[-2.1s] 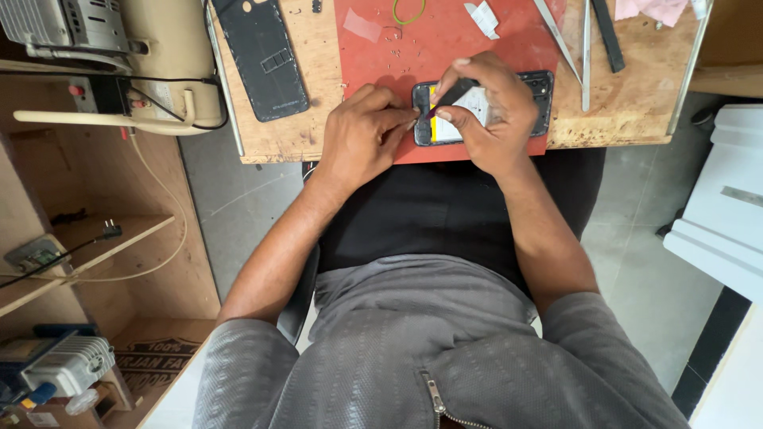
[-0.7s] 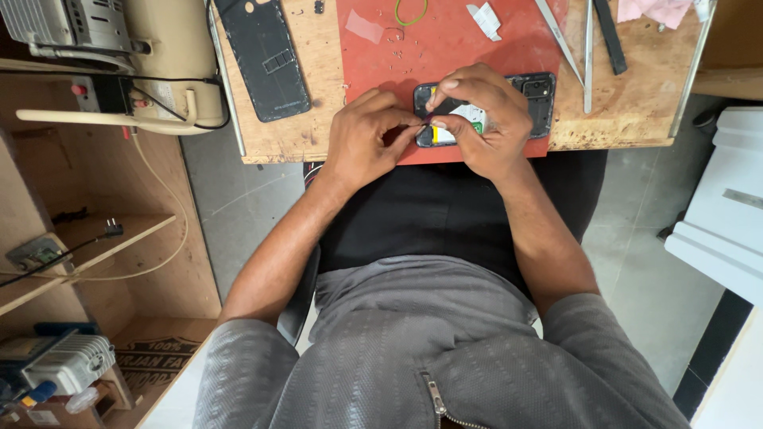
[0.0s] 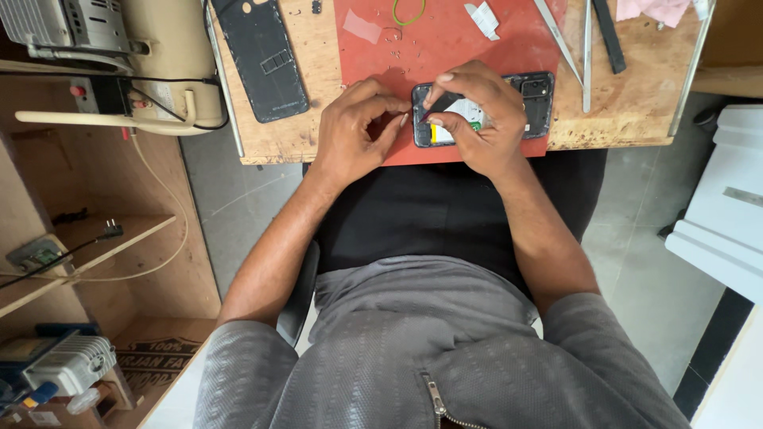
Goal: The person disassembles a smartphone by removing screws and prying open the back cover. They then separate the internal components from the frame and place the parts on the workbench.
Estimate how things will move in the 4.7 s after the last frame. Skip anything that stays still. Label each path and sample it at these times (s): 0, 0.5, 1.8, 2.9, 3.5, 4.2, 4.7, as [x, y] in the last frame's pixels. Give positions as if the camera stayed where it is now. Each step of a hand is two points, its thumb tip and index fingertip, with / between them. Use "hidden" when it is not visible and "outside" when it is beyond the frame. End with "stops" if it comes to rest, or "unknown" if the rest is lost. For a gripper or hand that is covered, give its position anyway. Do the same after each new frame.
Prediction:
opened smartphone: [477, 113] [476, 113] [483, 110] [477, 100] [446, 117] [446, 116] [452, 114]
black and purple screwdriver: [442, 104] [443, 104] [595, 43] [441, 73] [419, 84] stops
left hand: [402, 117]/[405, 107] [403, 121]/[408, 110] [403, 76]/[405, 62] [414, 100]/[412, 93] [416, 95]/[406, 89] stops
right hand: [425, 116]/[441, 79] [424, 117]/[438, 82] [569, 47]/outside [422, 76]/[447, 43] [424, 77]/[409, 68] [420, 85]/[414, 72] [424, 79]/[413, 73]

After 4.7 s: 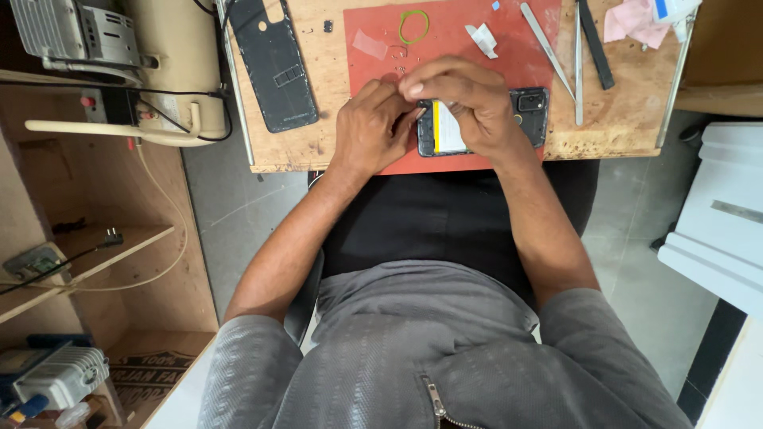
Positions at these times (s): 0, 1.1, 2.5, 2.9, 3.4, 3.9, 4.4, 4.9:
opened smartphone: [451, 129] [472, 127] [460, 126] [459, 125] [451, 131] [482, 120] [488, 126] [488, 126]
black and purple screwdriver: [423, 100] [480, 69] [462, 81] [452, 86] [424, 95] [511, 43] stops
left hand: [417, 111]/[404, 110] [418, 112]/[415, 101] [415, 121]/[406, 100] [415, 121]/[411, 99] [415, 122]/[412, 105] [414, 113]/[410, 110] [402, 105]/[404, 97] [387, 64]/[390, 59]
right hand: [426, 96]/[417, 91] [467, 73]/[499, 33] [444, 90]/[471, 50] [442, 88]/[454, 61] [421, 114]/[420, 91] [512, 38]/outside [507, 39]/[547, 3] [504, 39]/outside

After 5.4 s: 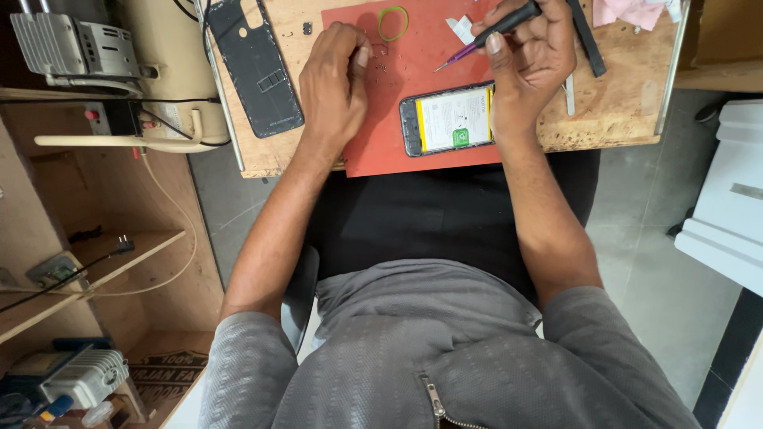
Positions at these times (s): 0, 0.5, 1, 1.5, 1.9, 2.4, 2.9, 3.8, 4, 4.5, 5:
opened smartphone: [461, 119] [461, 119] [461, 119] [461, 119] [477, 111] [478, 131] [492, 132] [448, 68] [455, 69] stops
black and purple screwdriver: [491, 35] [450, 86] [439, 84] [512, 48] [559, 29] stops
left hand: [360, 51]/[361, 51] [399, 109]/[398, 100] [398, 112]/[396, 105] [393, 130]/[383, 136] [426, 159]/[421, 143] [438, 154]/[425, 132] [424, 150]/[417, 139] [451, 78]/[432, 32] [460, 50]/[446, 17] [463, 58]/[451, 28] [467, 69]/[453, 32]
right hand: [490, 28]/outside [432, 104]/[431, 43] [423, 122]/[417, 55] [483, 70]/[505, 6] [515, 107]/[517, 67] [489, 137]/[516, 109] [514, 120]/[525, 119] [486, 120]/[446, 113] [498, 113]/[494, 91] [471, 130]/[471, 113] [470, 134]/[470, 122]

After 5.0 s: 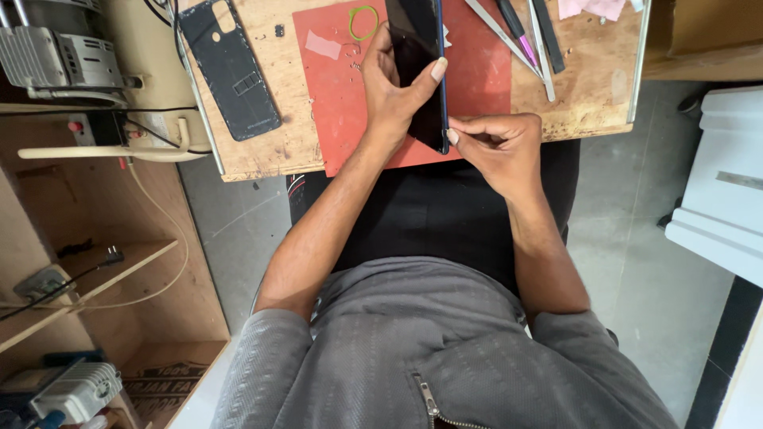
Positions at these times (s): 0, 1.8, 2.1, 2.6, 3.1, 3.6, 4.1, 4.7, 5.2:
opened smartphone: [421, 72] [449, 88] [438, 60] [420, 52] [434, 53] [430, 59] [428, 78] [452, 86] [471, 104]
left hand: [443, 66]/[426, 29] [473, 106]/[449, 55] [460, 81]/[439, 25] [459, 78]/outside [465, 80]/outside [461, 79]/[428, 11] [449, 90]/[430, 53] [476, 112]/[453, 59] [494, 137]/[473, 47]

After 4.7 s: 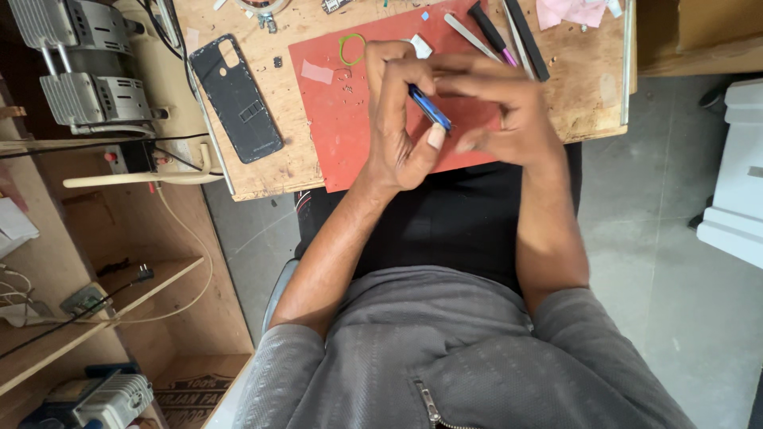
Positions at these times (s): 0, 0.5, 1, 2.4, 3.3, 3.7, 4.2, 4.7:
opened smartphone: [429, 108] [447, 123] [446, 131] [474, 115] [463, 109] stops
left hand: [447, 131]/[427, 85] [469, 153]/[440, 74] [470, 157]/[439, 85] [510, 188]/[560, 116] [445, 73]/[442, 38] [442, 74]/[439, 39] [445, 76]/[437, 36] [442, 75]/[434, 45]
right hand: [452, 137]/[442, 79] [479, 153]/[473, 114] [468, 153]/[497, 92] [554, 147]/[556, 135] [504, 163]/[506, 157] [489, 144]/[494, 137] [435, 43]/[440, 39] [506, 159]/[493, 140]

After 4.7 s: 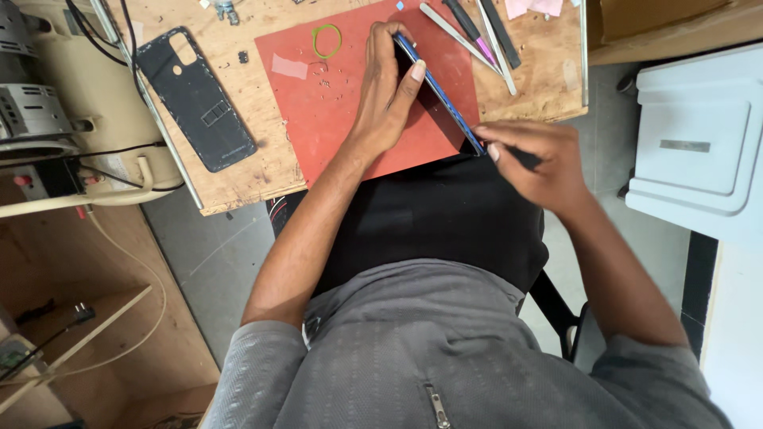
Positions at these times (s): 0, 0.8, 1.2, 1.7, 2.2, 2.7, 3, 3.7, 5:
opened smartphone: [439, 97] [438, 102] [432, 93] [439, 80] [433, 75] [436, 81] [426, 74] [382, 72] [334, 137]
blue-edged black phone frame: hidden [444, 96] [436, 88] [455, 75] [462, 68] [469, 76] [453, 70] [484, 47] [422, 52]
left hand: [422, 62]/[407, 32] [420, 68]/[410, 37] [418, 69]/[410, 42] [425, 74]/[434, 27] [406, 58]/[427, 20] [412, 62]/[426, 60] [373, 33]/[419, 14] [313, 39]/[369, 16] [230, 103]/[333, 33]
right hand: [492, 143]/[479, 125] [487, 143]/[482, 114] [464, 119]/[458, 84] [436, 138]/[451, 49] [429, 136]/[450, 45] [428, 150]/[451, 45] [411, 144]/[440, 52] [456, 67]/[442, 18] [451, 22]/[437, 10]

